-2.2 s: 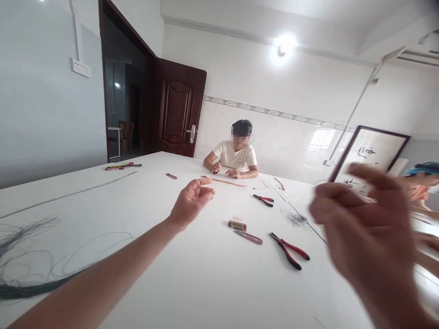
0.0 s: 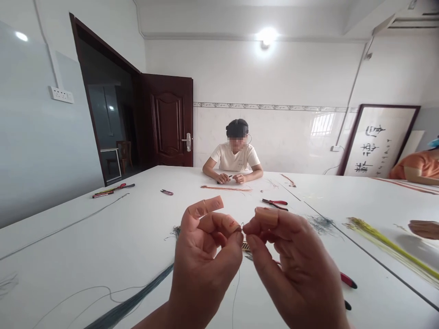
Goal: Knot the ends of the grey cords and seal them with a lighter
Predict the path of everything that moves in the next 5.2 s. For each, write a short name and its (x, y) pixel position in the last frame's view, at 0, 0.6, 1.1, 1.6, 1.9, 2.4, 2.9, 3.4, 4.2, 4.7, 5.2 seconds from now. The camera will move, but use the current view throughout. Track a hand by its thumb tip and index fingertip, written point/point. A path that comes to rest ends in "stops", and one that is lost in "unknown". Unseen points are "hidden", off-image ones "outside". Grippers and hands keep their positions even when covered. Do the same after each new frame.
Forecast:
single thin grey cord: (236, 291) (235, 319) (233, 327) (231, 328) outside (230, 314) outside (233, 298) (227, 326) (233, 303) (233, 303)
left hand: (243, 231)/(219, 207) (249, 246)/(235, 217) (244, 245)/(243, 219) (238, 246)/(240, 217) (238, 246)/(249, 228) (237, 238)/(224, 210) (238, 249)/(236, 217) (234, 225)/(219, 202) (244, 241)/(230, 211) (240, 223)/(225, 202) (245, 225)/(227, 202)
right hand: (258, 238)/(256, 218) (260, 238)/(269, 225) (259, 242)/(265, 221) (257, 237)/(263, 205) (253, 240)/(260, 209) (255, 239)/(262, 211) (257, 241)/(266, 213) (259, 234)/(264, 215) (256, 239)/(265, 212) (260, 230)/(266, 210) (256, 234)/(262, 213)

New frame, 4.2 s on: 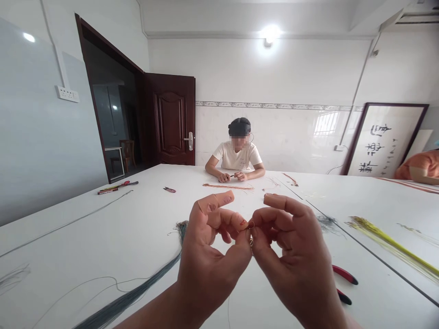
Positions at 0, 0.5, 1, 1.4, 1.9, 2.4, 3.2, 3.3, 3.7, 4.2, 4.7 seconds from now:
gold and dark red lighter: (251, 242) (251, 242) (251, 242) (251, 242) (251, 242) (251, 242) (236, 239) (235, 239) (237, 230) hidden hidden
single thin grey cord: (228, 306) (234, 289) (235, 287) (232, 285) (232, 304) (228, 299) (220, 276) (217, 275) (223, 283) (222, 293) (222, 298)
left hand: (245, 232)/(232, 202) (241, 215)/(227, 197) (246, 217)/(229, 196) (243, 220)/(227, 197) (238, 215)/(224, 191) (234, 211)/(220, 187) (229, 207)/(216, 189) (229, 206)/(215, 189) (231, 210)/(219, 193) (233, 212)/(220, 194) (237, 215)/(225, 197)
right hand: (257, 230)/(265, 203) (261, 222)/(266, 202) (257, 225)/(262, 205) (256, 224)/(261, 204) (287, 199)/(284, 192) (297, 239)/(298, 235) (241, 243)/(243, 239) (242, 242)/(244, 238) (244, 228)/(246, 231) (254, 221)/(238, 226) (263, 217)/(252, 228)

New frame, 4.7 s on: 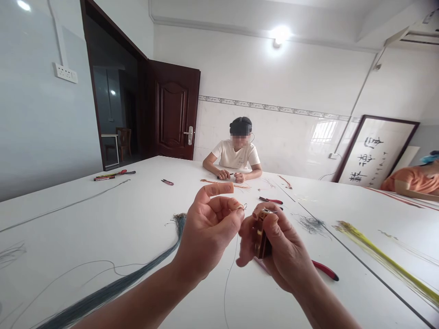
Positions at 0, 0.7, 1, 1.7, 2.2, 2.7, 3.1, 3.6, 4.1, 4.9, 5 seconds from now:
gold and dark red lighter: (263, 235) hidden hidden (293, 226) (304, 223) (301, 225) (283, 229) hidden hidden hidden hidden
left hand: (242, 208)/(232, 191) (253, 214)/(241, 198) (254, 216)/(242, 200) (252, 215)/(239, 197) (257, 220)/(242, 200) (255, 219)/(244, 202) (243, 212)/(230, 193) (250, 214)/(236, 197) (249, 216)/(235, 200) stops
right hand: (266, 212)/(255, 222) (264, 211)/(252, 236) (261, 213)/(254, 234) (281, 202)/(267, 221) (263, 220)/(274, 204) (264, 219)/(274, 198) (270, 206)/(257, 226) (261, 214)/(253, 244) (259, 216)/(256, 246) (257, 219)/(254, 244) (257, 219)/(255, 245)

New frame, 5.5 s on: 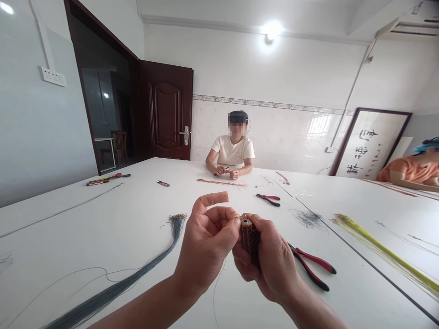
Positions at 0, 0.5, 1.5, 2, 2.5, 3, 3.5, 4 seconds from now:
gold and dark red lighter: (250, 240) (251, 241) (276, 225) (274, 223) (279, 221) (275, 223) (279, 224) (271, 258)
single thin grey cord: (215, 289) (215, 290) (215, 284) (213, 294) (211, 301) (211, 309) (212, 303) (216, 289)
left hand: (238, 216)/(225, 200) (238, 216)/(225, 199) (242, 217)/(227, 200) (240, 221)/(226, 201) (236, 224)/(229, 205) (235, 233)/(238, 211) (237, 228)/(232, 201) (239, 218)/(226, 196)
right hand: (246, 219)/(245, 244) (245, 218)/(244, 243) (245, 220)/(257, 205) (245, 220)/(249, 211) (248, 220)/(256, 204) (245, 228)/(251, 210) (251, 224)/(253, 211) (257, 236)/(251, 218)

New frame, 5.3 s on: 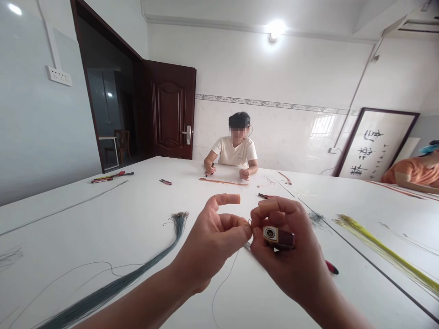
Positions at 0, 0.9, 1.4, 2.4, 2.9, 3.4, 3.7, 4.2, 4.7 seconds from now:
gold and dark red lighter: (279, 238) (277, 247) (292, 242) (292, 222) (287, 220) (286, 221) (284, 223) (282, 221) (276, 226)
single thin grey cord: (217, 289) (217, 290) (223, 289) (221, 300) (218, 289) (216, 289) (215, 294) (221, 284) (216, 294)
left hand: (251, 226)/(238, 200) (255, 227)/(239, 201) (251, 226)/(238, 199) (252, 226)/(237, 197) (248, 216)/(227, 193) (243, 216)/(227, 193) (243, 220)/(228, 196) (241, 219)/(230, 194) (237, 227)/(238, 199)
right hand: (259, 237)/(261, 217) (260, 241)/(262, 209) (268, 233)/(275, 202) (257, 218)/(266, 201) (253, 216)/(260, 201) (252, 223)/(256, 204) (252, 221)/(257, 206) (254, 218)/(259, 200) (252, 226)/(256, 200)

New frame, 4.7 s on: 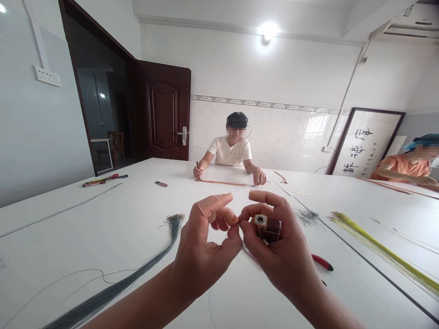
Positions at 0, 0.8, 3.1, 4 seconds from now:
gold and dark red lighter: (268, 228) (265, 229) (209, 283) hidden
single thin grey cord: (209, 300) (208, 300) hidden outside
right hand: (246, 228)/(249, 201) (247, 230)/(247, 200) outside/(85, 311) (338, 278)/(339, 264)

